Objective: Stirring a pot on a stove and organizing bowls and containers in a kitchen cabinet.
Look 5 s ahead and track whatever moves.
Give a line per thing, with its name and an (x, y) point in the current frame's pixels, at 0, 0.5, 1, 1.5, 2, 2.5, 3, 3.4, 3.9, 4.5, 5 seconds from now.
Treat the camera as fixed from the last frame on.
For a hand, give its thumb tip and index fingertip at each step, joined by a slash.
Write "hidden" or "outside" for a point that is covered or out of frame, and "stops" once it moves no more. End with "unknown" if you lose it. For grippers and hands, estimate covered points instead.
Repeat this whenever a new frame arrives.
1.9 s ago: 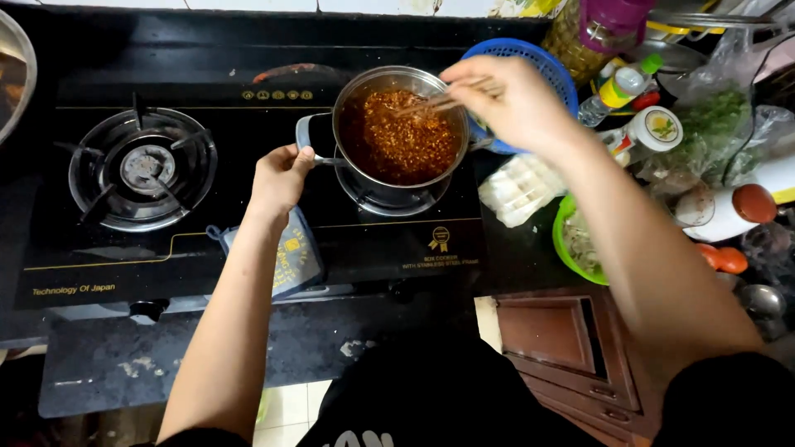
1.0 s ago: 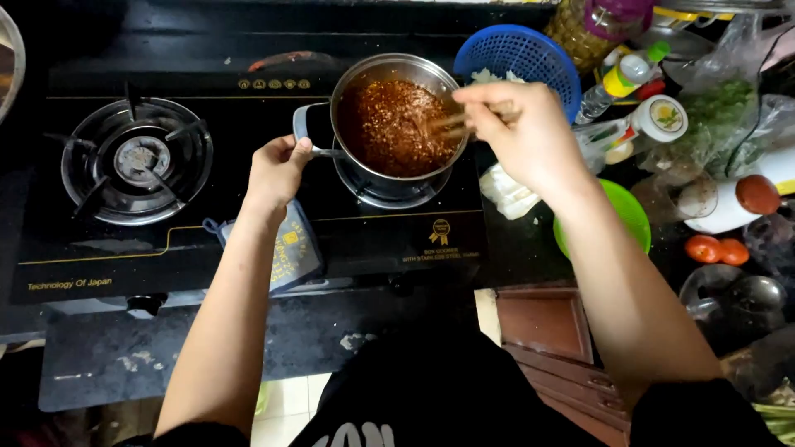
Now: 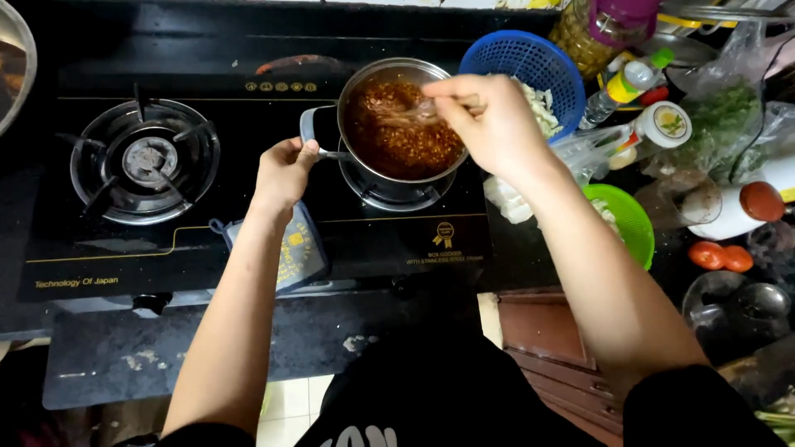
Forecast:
wooden chopsticks: (429, 113) (474, 102) (482, 121) (500, 121) (444, 153) (467, 139) (439, 167) (442, 137) (420, 149) (420, 148) (410, 171)
right hand: (435, 112)/(419, 100) (490, 86)/(481, 64) (510, 96)/(500, 82) (531, 94)/(521, 85) (505, 143)/(500, 135) (528, 135)/(528, 124) (464, 169)/(455, 165) (463, 154)/(455, 164) (422, 192)/(414, 202) (419, 184)/(410, 192) (412, 212)/(408, 191)

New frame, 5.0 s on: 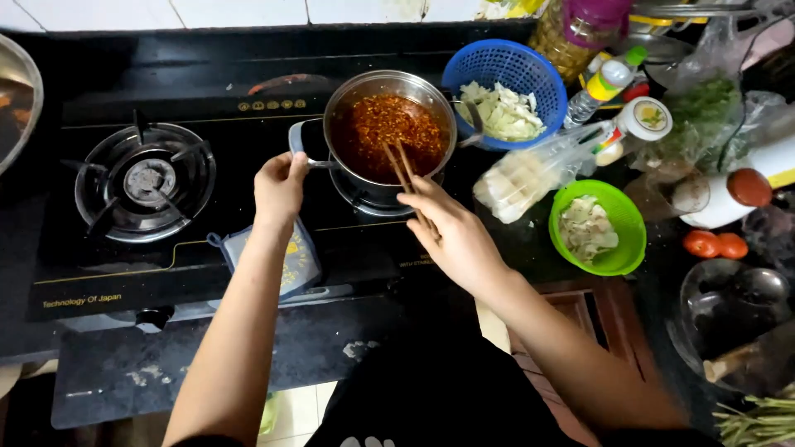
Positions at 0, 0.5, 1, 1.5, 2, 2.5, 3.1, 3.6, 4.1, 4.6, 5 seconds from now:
wooden chopsticks: (407, 184) (403, 145) (456, 132) (457, 141) (447, 140) (455, 140) (493, 182) (692, 381) outside hidden hidden
clear plastic measuring cup: (672, 191) (672, 191) (672, 191) (672, 191) (672, 191) (672, 191) (672, 191) (672, 191) (672, 191) (672, 191) (787, 179)
left hand: (303, 155)/(306, 157) (330, 211)/(318, 198) (329, 212)/(324, 198) (312, 213)/(308, 202) (330, 210)/(329, 197) (348, 214)/(348, 201) (399, 267)/(401, 253) (574, 376)/(580, 362) outside (691, 338)/(675, 330) (659, 184)/(636, 132)
right hand: (411, 223)/(406, 203) (429, 183)/(425, 163) (525, 162)/(524, 147) (527, 169)/(524, 155) (521, 173)/(519, 158) (524, 179)/(522, 164) (619, 281)/(609, 268) outside outside outside outside

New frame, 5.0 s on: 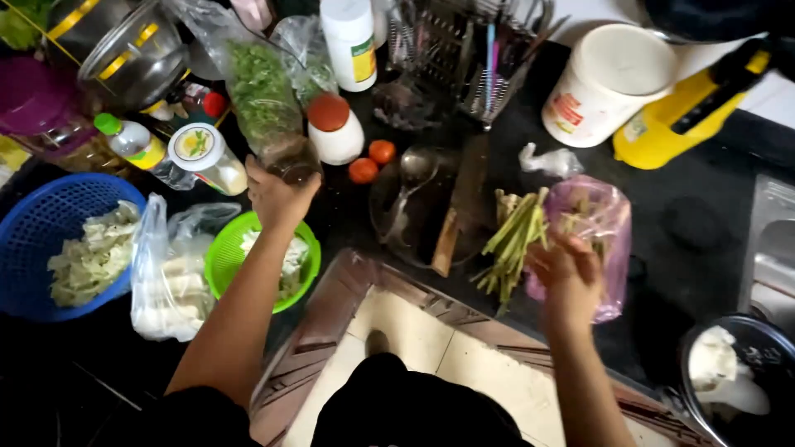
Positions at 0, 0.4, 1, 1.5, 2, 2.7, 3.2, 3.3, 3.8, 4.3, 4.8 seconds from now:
clear plastic measuring cup: (289, 161) (305, 153) (289, 144) (649, 243) outside outside hidden hidden hidden hidden hidden
left hand: (316, 175)/(253, 154) (271, 148)/(273, 165) (258, 152)/(252, 160) (586, 212)/(585, 215) outside outside outside outside outside outside outside
right hand: (561, 249)/(566, 236) (491, 215)/(491, 208) (501, 230)/(498, 227) outside outside outside outside outside outside outside outside

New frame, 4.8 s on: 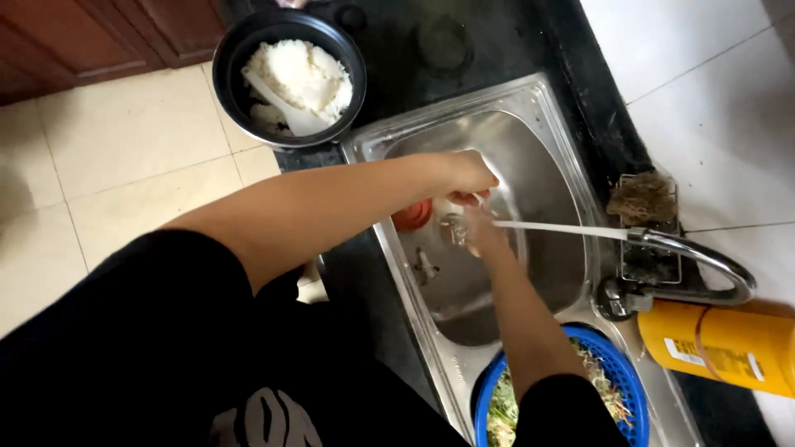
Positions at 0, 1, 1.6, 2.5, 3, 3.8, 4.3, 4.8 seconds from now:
metal faucet handle: (627, 302) (627, 302) (627, 302) (611, 272) (633, 374) stops
left hand: (497, 183)/(493, 190) (542, 198)/(531, 208) (549, 208)/(548, 214) (475, 244)/(470, 232) (506, 273)/(532, 257) outside outside unknown
right hand: (470, 230)/(465, 203) (501, 192)/(497, 203) (528, 216)/(524, 212) (570, 256)/(567, 255) (493, 325)/(546, 288) outside outside unknown

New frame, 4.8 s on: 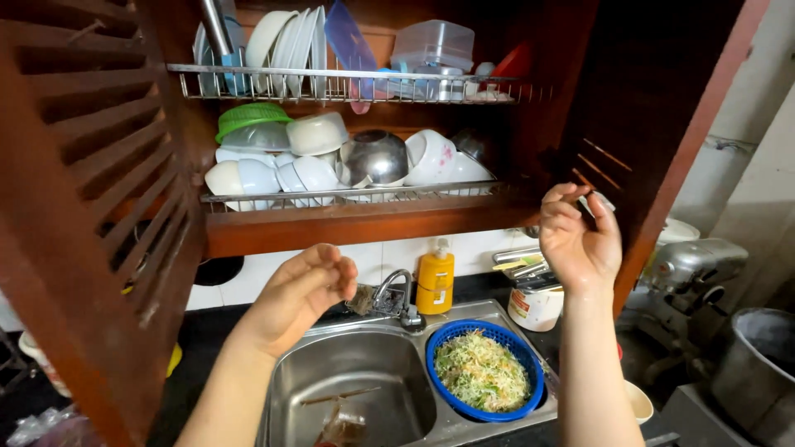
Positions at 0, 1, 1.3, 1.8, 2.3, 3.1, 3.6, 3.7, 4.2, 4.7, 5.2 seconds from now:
left hand: (331, 273)/(339, 265) (414, 276)/(425, 270) (408, 285)/(405, 279) (386, 331)/(395, 316) (399, 258)/(411, 255) (358, 278)/(360, 273) (412, 241)/(420, 232) (383, 266)/(391, 254) (398, 261)/(402, 255) (441, 189)/(446, 185) (433, 80)/(441, 74)
right hand: (600, 198)/(596, 188) (464, 228)/(436, 231) (477, 225)/(476, 229) (471, 298)/(450, 272) (443, 237)/(423, 242) (427, 222)/(414, 239) (472, 235)/(462, 221) (460, 211)/(438, 216) (469, 236)/(461, 229) (508, 152)/(505, 150) (480, 62)/(482, 63)

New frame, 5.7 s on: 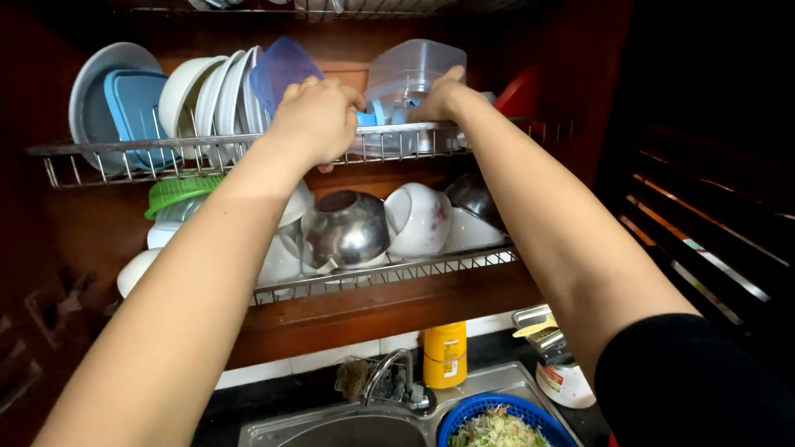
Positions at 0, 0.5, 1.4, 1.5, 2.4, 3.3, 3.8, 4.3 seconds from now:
metal loaf tin: (420, 124) (438, 96) outside outside outside outside outside hidden
translucent plastic container: (414, 75) (414, 48) (290, 295) (290, 295) (290, 295) hidden hidden hidden
left hand: (351, 111)/(359, 109) (344, 101)/(354, 93) outside outside outside outside outside unknown
right hand: (403, 123)/(456, 77) (436, 52)/(509, 17) (409, 380)/(398, 363) (386, 425)/(379, 414) outside outside outside unknown

